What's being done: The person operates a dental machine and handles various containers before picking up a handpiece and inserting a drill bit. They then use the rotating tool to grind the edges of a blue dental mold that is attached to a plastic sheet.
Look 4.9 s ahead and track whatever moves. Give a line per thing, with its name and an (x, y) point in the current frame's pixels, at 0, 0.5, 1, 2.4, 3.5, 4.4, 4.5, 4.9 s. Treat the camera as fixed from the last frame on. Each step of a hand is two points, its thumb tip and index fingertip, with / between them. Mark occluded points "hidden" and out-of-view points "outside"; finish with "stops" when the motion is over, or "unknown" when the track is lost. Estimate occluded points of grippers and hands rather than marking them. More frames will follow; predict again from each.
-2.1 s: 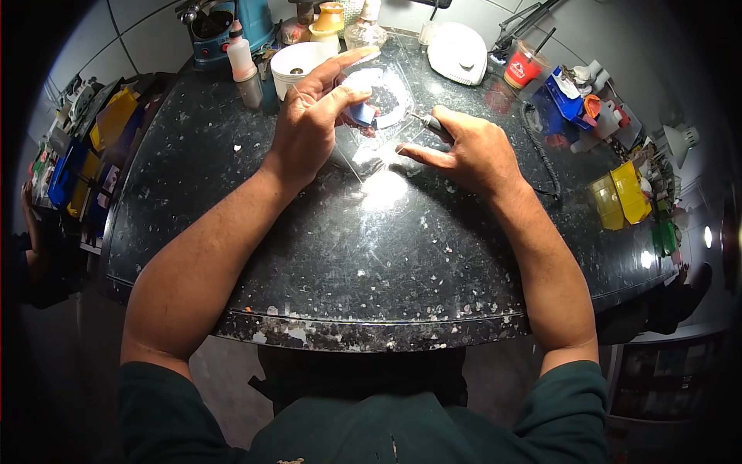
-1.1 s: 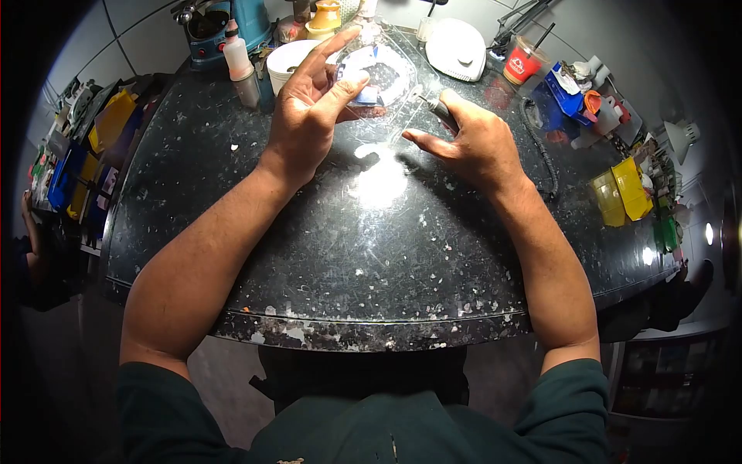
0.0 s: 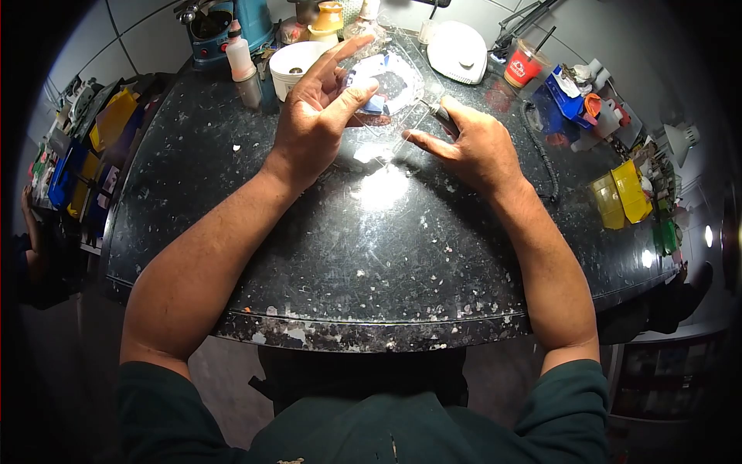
blue dental mold on clear plastic sheet: (380, 88) (380, 89) (380, 88) (369, 126) stops
gray rotary dental handpiece: (446, 118) (446, 119) (447, 118) (448, 128) (442, 132) stops
left hand: (370, 87)/(374, 41) (370, 88)/(374, 43) (370, 86)/(372, 43) (378, 104)/(391, 90) stops
right hand: (410, 136)/(441, 123) (410, 136)/(440, 122) (418, 130)/(442, 122) (414, 160)/(446, 140) (410, 164)/(446, 137) stops

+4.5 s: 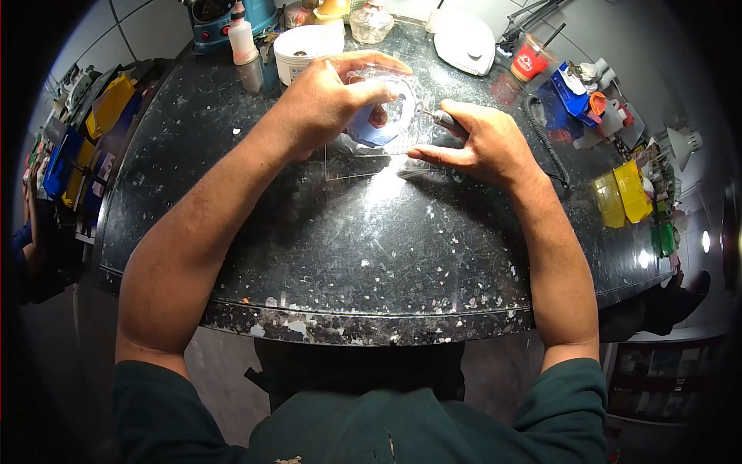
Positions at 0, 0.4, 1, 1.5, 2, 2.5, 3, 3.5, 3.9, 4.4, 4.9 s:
blue dental mold on clear plastic sheet: (377, 115) (376, 115) (378, 109) (382, 110) (381, 110) (382, 110) (381, 110) (380, 110) (380, 110) (382, 101) (385, 90)
left hand: (392, 92)/(405, 79) (392, 92)/(404, 79) (389, 83)/(399, 65) (389, 86)/(400, 67) (391, 85)/(399, 70) (391, 85)/(400, 71) (391, 86)/(399, 71) (391, 85)/(397, 70) (389, 82)/(397, 69) (376, 79)/(382, 64) (375, 77)/(379, 55)
right hand: (417, 154)/(451, 126) (417, 154)/(452, 128) (417, 171)/(444, 122) (415, 166)/(443, 125) (416, 164)/(448, 127) (415, 166)/(448, 132) (413, 165)/(447, 133) (413, 163)/(446, 136) (412, 163)/(445, 136) (420, 145)/(452, 124) (427, 139)/(445, 101)

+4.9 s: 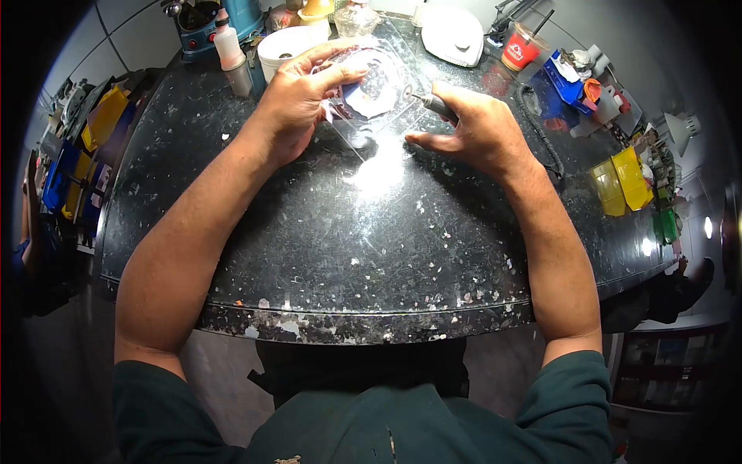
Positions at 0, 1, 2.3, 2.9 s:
left hand: (356, 74)/(361, 52) (367, 79)/(377, 54) stops
right hand: (414, 134)/(431, 94) (411, 137)/(435, 105) (411, 138)/(431, 113) (411, 133)/(429, 115)

